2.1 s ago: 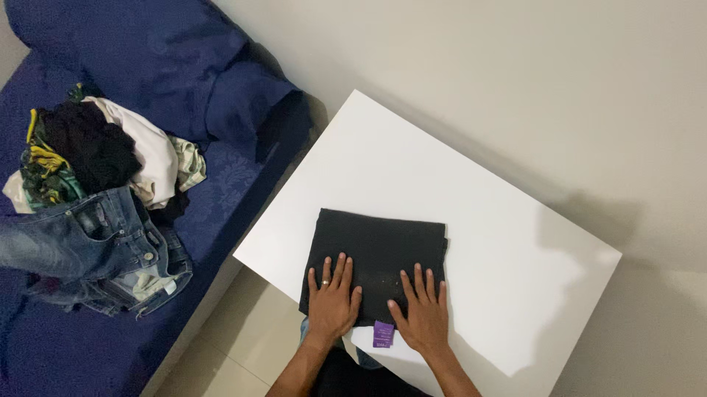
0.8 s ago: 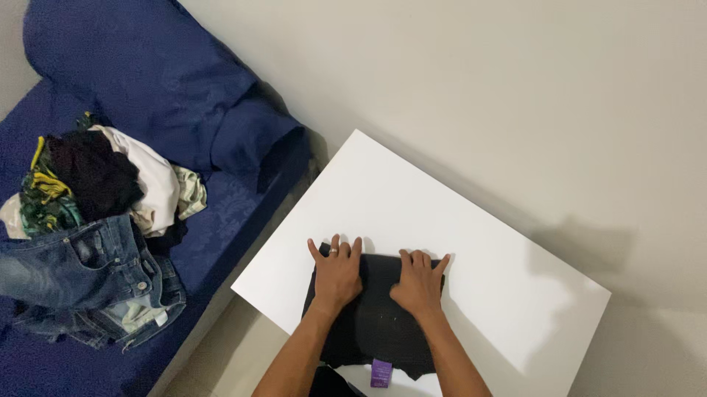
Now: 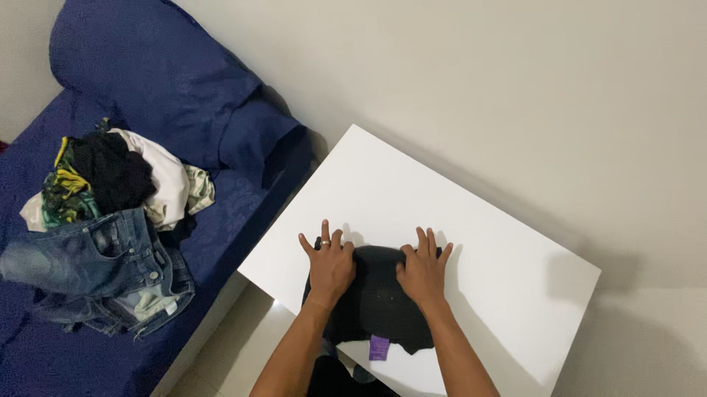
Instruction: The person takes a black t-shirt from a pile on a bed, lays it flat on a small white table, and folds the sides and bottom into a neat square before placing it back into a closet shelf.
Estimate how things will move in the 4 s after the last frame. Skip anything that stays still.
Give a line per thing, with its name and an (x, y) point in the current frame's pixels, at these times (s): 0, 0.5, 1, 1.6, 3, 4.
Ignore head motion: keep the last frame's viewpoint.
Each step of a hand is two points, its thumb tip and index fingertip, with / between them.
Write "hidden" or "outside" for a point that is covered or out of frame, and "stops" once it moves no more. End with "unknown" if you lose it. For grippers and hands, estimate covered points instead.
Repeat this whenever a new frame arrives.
folded black t-shirt with purple tag: (374, 293) (369, 327) (314, 396) outside outside outside
left hand: (348, 261)/(346, 252) (336, 278)/(337, 267) (300, 320)/(297, 309) outside outside outside
right hand: (400, 269)/(404, 256) (394, 276)/(397, 264) (368, 310)/(367, 294) (230, 394)/(222, 377) outside outside

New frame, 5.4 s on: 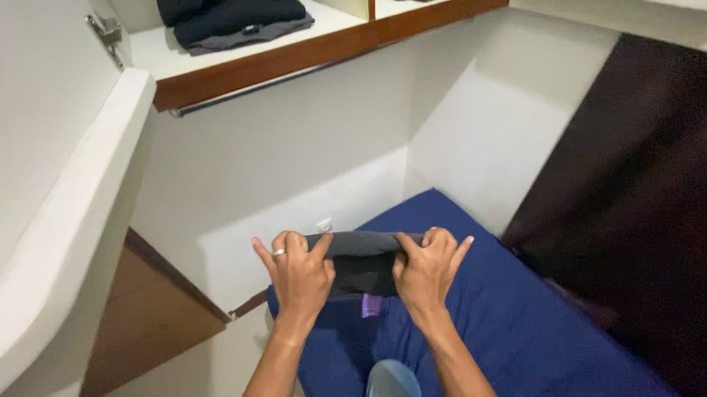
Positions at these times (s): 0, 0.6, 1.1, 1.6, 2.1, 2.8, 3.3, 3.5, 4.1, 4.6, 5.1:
folded black t-shirt with purple tag: (363, 265) (309, 199) (213, 106) (152, 16) (163, 18) (180, 44) (192, 55) (179, 52) (175, 54) (145, 48) (145, 48)
left hand: (325, 261)/(328, 236) (264, 203)/(267, 178) (130, 110)/(136, 66) outside outside outside (181, 9)/(183, 13) (151, 13)/(150, 8) (108, 34)/(92, 30) (169, 43)/(150, 18) (148, 88)/(123, 61)
right hand: (400, 255)/(398, 238) (335, 181)/(331, 164) (253, 79)/(244, 57) (203, 19)/outside outside (190, 5)/(191, 1) (194, 29)/(198, 17) (189, 27)/(210, 25) (210, 13)/(219, 25) (178, 54)/(179, 30) (157, 95)/(159, 57)

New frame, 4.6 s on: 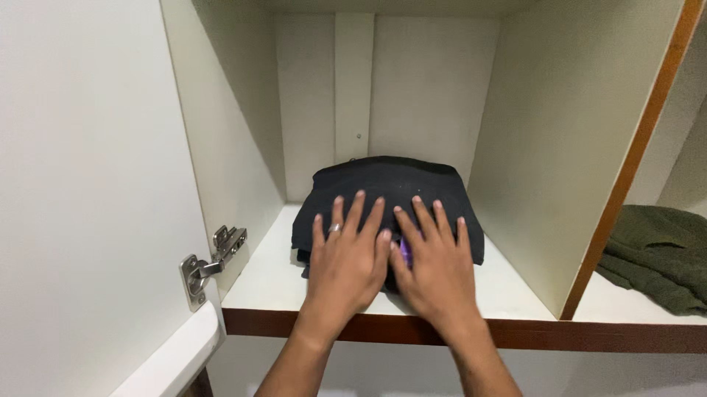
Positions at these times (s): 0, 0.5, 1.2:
left hand: (386, 233)/(376, 198) (343, 286)/(330, 245) (361, 386)/(356, 335)
right hand: (391, 242)/(401, 209) (348, 291)/(369, 241) (359, 383)/(372, 333)

